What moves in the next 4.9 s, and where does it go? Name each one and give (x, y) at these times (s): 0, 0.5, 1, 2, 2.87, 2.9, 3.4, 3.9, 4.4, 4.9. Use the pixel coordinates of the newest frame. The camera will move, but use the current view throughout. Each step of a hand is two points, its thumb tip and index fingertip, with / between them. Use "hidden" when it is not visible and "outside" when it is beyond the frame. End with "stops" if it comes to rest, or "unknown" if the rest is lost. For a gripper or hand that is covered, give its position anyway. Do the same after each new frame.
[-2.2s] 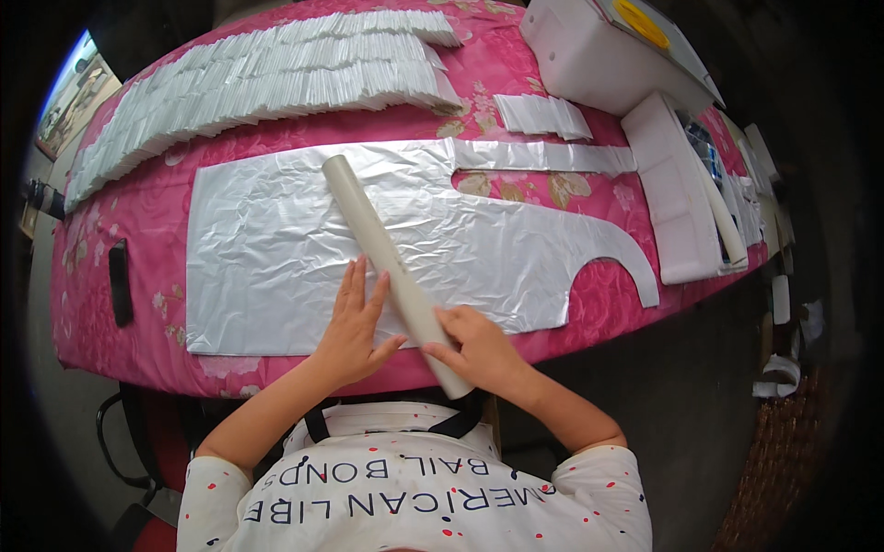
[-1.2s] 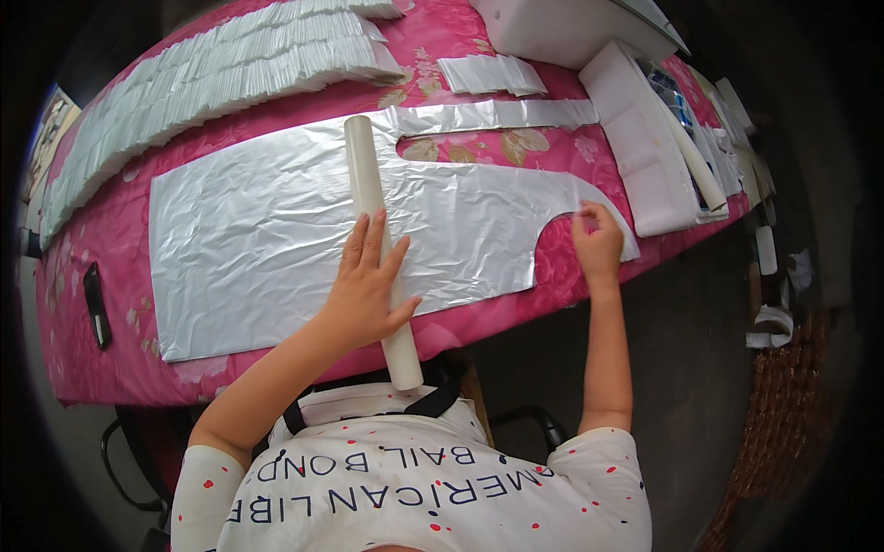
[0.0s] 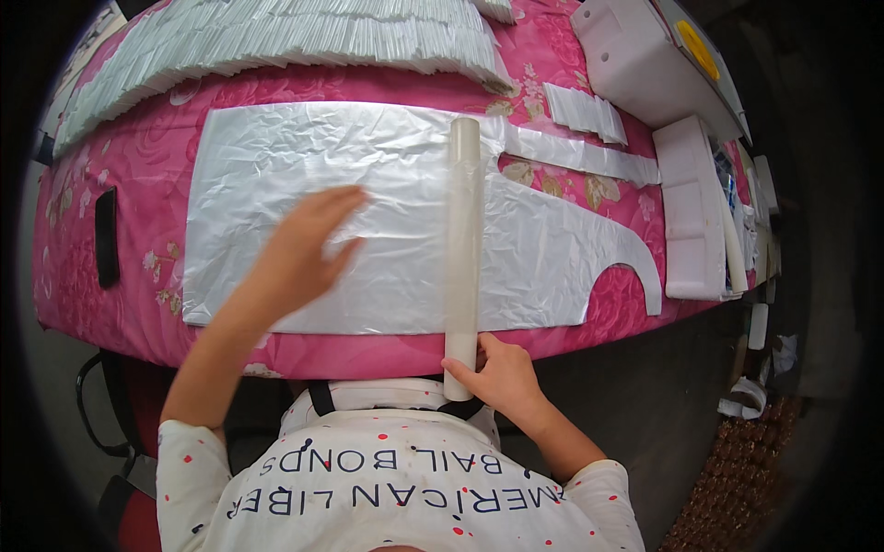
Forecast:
cream plastic tube: (463, 258) (472, 262) (472, 262) (472, 262) (364, 250) (353, 250) (233, 253) (209, 250) (312, 216) (337, 322)
white plastic apron: (345, 221) (358, 217) (358, 212) (342, 211) (358, 224) (350, 226) (237, 221) (209, 212) (325, 182) (352, 293)
left hand: (349, 240)/(362, 193) (444, 262)/(450, 214) (441, 262)/(446, 213) (417, 232)/(427, 188) (280, 145)/(291, 127) (260, 156)/(271, 137) (204, 342)/(192, 316) (221, 371)/(236, 323) (300, 324)/(303, 304) (295, 392)/(316, 399)
right hand: (448, 363)/(473, 353) (467, 296)/(480, 310) (570, 135)/(563, 126) (308, 270)/(294, 225) (287, 337)/(267, 292) (279, 344)/(257, 302) (213, 265)/(193, 233) (189, 200)/(207, 169) (280, 209)/(303, 171) (436, 168)/(430, 160)

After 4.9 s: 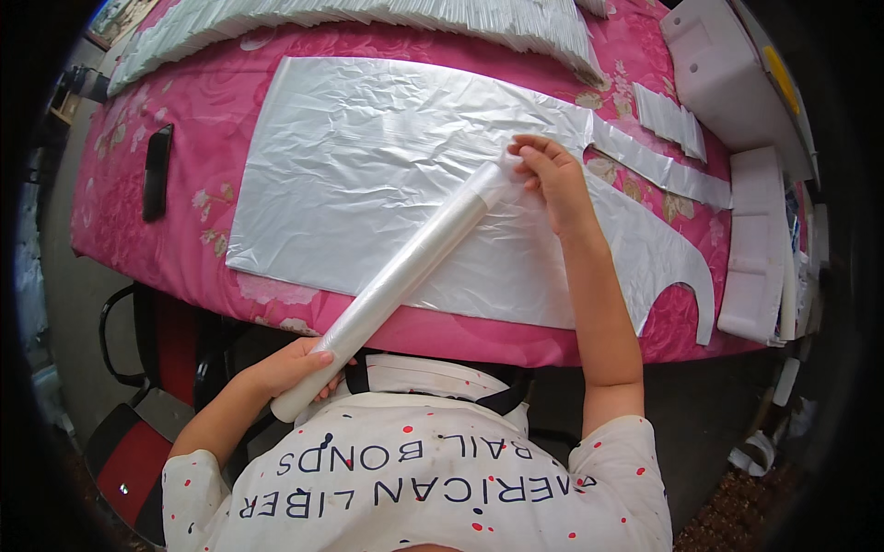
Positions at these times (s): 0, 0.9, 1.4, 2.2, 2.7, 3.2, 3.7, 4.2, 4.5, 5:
cream plastic tube: (391, 290) (371, 332) (442, 272) (454, 244) (570, 221) (480, 151) (480, 128) stops
white plastic apron: (414, 262) (549, 205) (464, 212) (460, 205) (456, 215) (450, 219) (447, 232) (445, 247) (442, 249) (453, 192)
left hand: (332, 354)/(351, 365) (309, 391)/(323, 383) (384, 281)/(398, 239) (439, 365)/(454, 295) (420, 360)/(459, 303) (439, 361)/(469, 314) (409, 354)/(429, 332) (405, 327)/(428, 307) (411, 285)/(441, 252) (437, 248)/(434, 184)
right hand: (521, 147)/(515, 139) (633, 142)/(630, 146) (544, 119)/(541, 121) (476, 266)/(475, 214) (581, 268)/(588, 228) (502, 169)/(485, 136) (486, 248)/(453, 218) (465, 277)/(440, 255) (469, 274)/(452, 256) (465, 211)/(468, 231)

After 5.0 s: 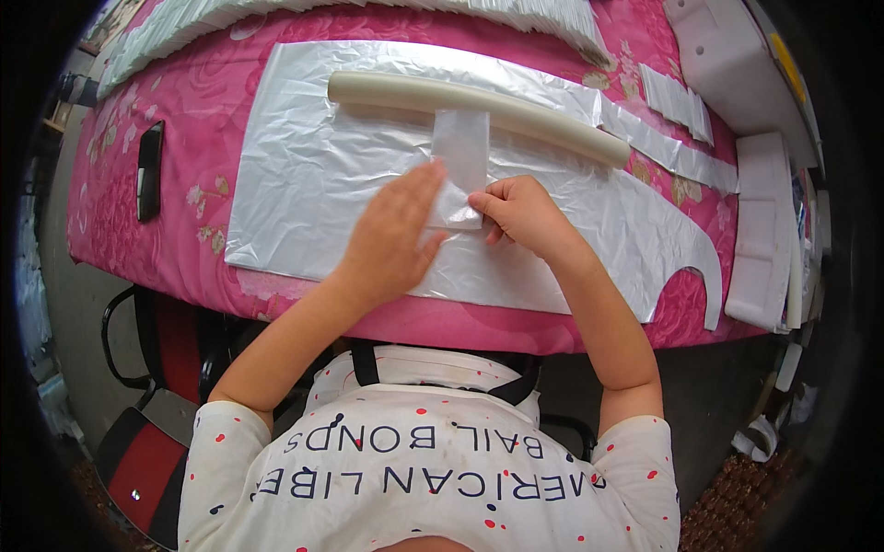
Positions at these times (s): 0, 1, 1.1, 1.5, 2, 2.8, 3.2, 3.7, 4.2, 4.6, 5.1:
cream plastic tube: (483, 108) (483, 108) (483, 108) (483, 108) (483, 108) (483, 108) (483, 108) (483, 108) (483, 108) (474, 117) (519, 200)
white plastic apron: (459, 177) (465, 189) (458, 229) (451, 239) (445, 214) (373, 305) (410, 330) (739, 119) (706, 123) (717, 130) (717, 130)
left hand: (444, 236)/(439, 169) (435, 235)/(461, 205) (428, 266)/(457, 240) (422, 273)/(436, 235) (435, 232)/(405, 160) (370, 334)/(386, 281) (396, 346)/(419, 281) (417, 319)/(416, 244) (424, 313)/(431, 247) (455, 287)/(482, 220) (522, 267)/(531, 190)
right hand: (471, 196)/(475, 217) (490, 204)/(470, 187) (481, 240)/(465, 226) (476, 258)/(469, 248) (464, 221)/(479, 243) (497, 303)/(504, 283) (430, 326)/(416, 297) (734, 141)/(737, 129) (709, 142)/(710, 121) (571, 174)/(575, 138) (547, 271)/(553, 234)

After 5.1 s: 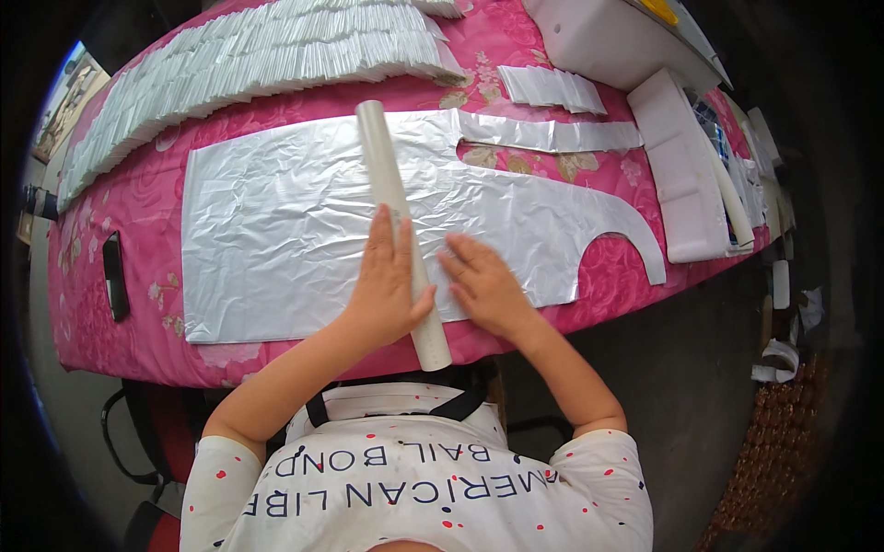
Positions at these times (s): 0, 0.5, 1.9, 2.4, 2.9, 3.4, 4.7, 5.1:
cream plastic tube: (401, 232) (437, 250) (442, 250) (439, 250) (439, 250) (439, 250) (222, 259) (212, 278)
white plastic apron: (387, 228) (388, 234) (335, 233) (336, 230) (341, 224) (318, 230) (244, 229) (240, 225)
left hand: (426, 288)/(406, 219) (467, 305)/(452, 241) (419, 262)/(418, 214) (417, 266)/(415, 218) (421, 266)/(419, 219) (385, 245)/(389, 205) (241, 358)/(196, 331) (208, 393)/(261, 349)
right hand: (455, 286)/(449, 251) (640, 239)/(641, 230) (449, 363)/(476, 360) (471, 117)/(452, 126) (396, 112)/(383, 98) (323, 269)/(308, 231) (203, 281)/(188, 245) (181, 231)/(189, 209)

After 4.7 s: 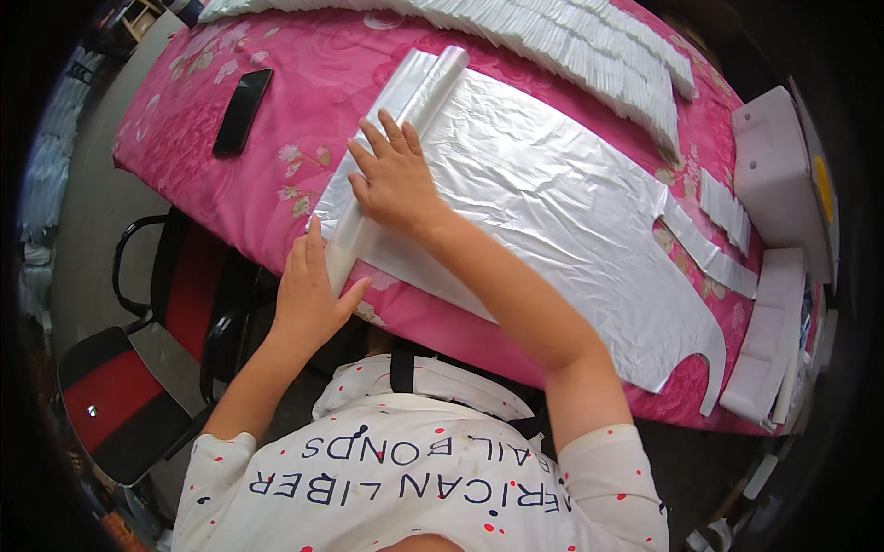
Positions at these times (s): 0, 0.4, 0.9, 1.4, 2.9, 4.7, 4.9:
cream plastic tube: (385, 168) (394, 187) (480, 254) (457, 296) (573, 167) stops
white plastic apron: (398, 149) (411, 146) (506, 236) (480, 277) (551, 225) (520, 253) (521, 266)
left hand: (351, 276)/(317, 221) (327, 307)/(408, 291) (428, 313)/(431, 324) (386, 340)/(403, 367) (479, 372)/(514, 311) (461, 356)/(478, 343) (466, 369)/(492, 329)
right hand: (356, 177)/(360, 132) (406, 121)/(402, 102) (547, 171)/(549, 168) (579, 199)/(571, 206) (612, 153)/(618, 148) (544, 295)/(524, 267) (524, 306)/(515, 279)

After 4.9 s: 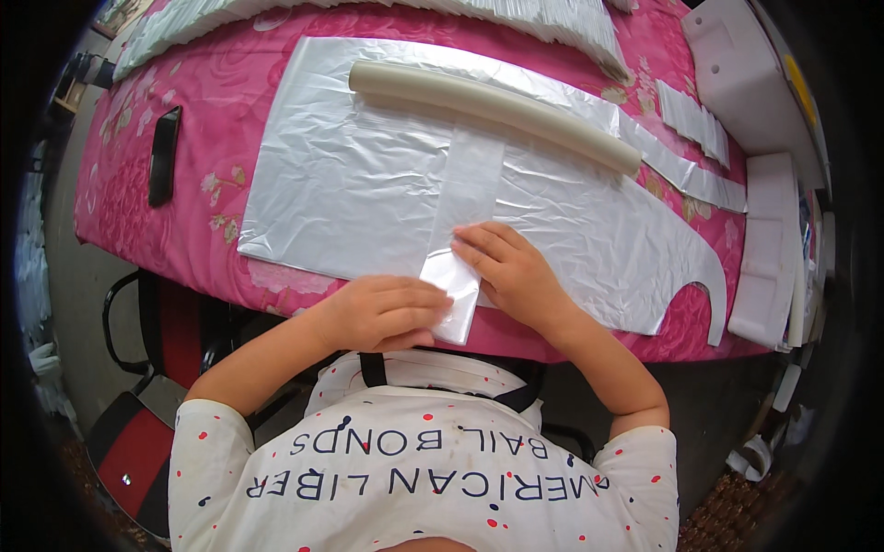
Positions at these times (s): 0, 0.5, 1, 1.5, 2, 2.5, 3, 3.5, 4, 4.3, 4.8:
white plastic apron: (463, 232) (467, 203) (476, 177) (477, 177) (459, 225) (455, 193) (467, 195) (450, 202) (344, 331) (531, 202) (721, 155)
left hand: (427, 355)/(443, 308) (439, 251)/(432, 176) (460, 258)/(466, 197) (444, 221)/(469, 189) (425, 266)/(449, 234) (433, 203)/(416, 143) (495, 243)/(464, 154) (374, 316)/(383, 301) (344, 338)/(349, 328) (364, 323)/(367, 294) (375, 329)/(377, 302)
right hand: (480, 272)/(460, 247) (488, 227)/(484, 224) (488, 209)/(493, 208) (503, 209)/(484, 184) (487, 250)/(478, 235) (473, 196)/(488, 218) (487, 217)/(502, 217) (405, 210)/(415, 152) (356, 329)/(354, 313) (557, 208)/(560, 203) (721, 153)/(733, 152)

